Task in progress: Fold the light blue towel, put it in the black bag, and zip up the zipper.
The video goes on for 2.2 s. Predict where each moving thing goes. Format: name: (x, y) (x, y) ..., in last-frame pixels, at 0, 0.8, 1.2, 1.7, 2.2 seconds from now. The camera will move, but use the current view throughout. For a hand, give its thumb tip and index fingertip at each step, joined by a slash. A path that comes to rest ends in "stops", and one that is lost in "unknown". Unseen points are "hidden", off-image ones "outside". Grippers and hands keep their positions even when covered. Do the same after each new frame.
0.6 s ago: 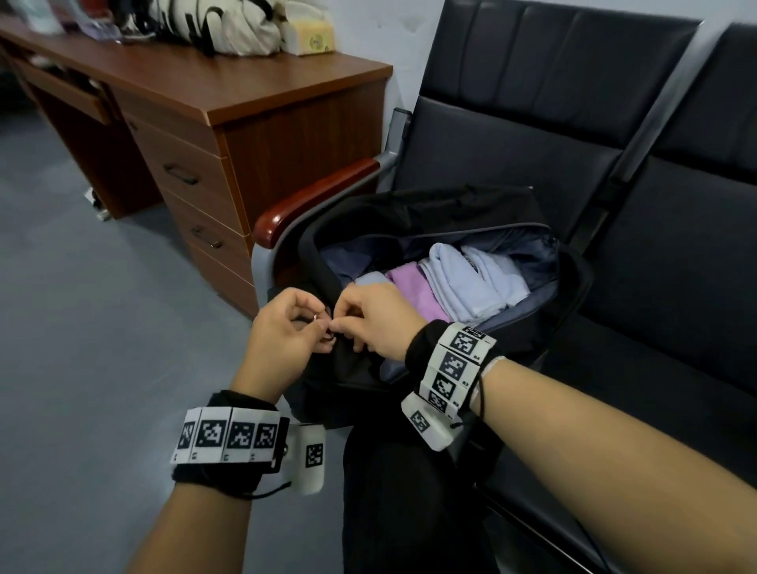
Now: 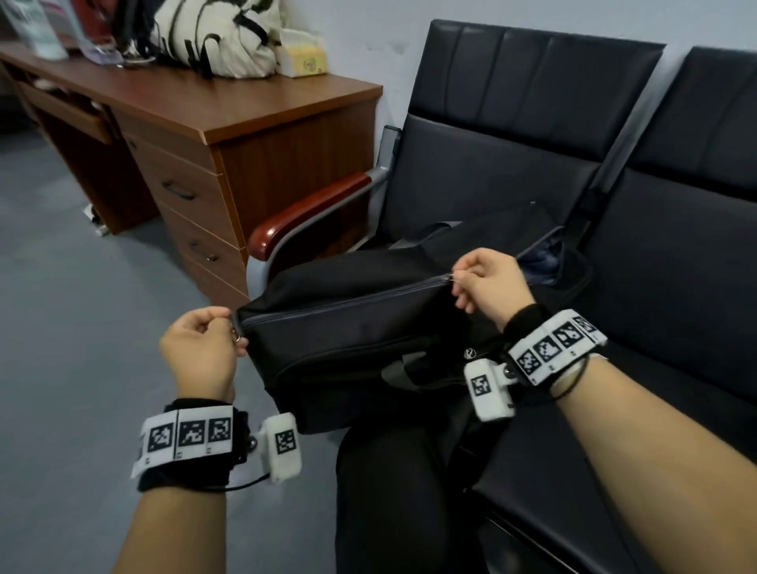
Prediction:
black duffel bag: (396, 322) (422, 324) (429, 320) (456, 302) (456, 306)
left hand: (217, 329)/(230, 317) (408, 301)/(408, 301) (462, 286)/(459, 269) (507, 266)/(505, 267) (504, 266)/(505, 266)
right hand: (459, 278)/(455, 276) (495, 289)/(493, 292) (553, 263)/(550, 264) (574, 241)/(576, 245) (557, 271)/(559, 270)

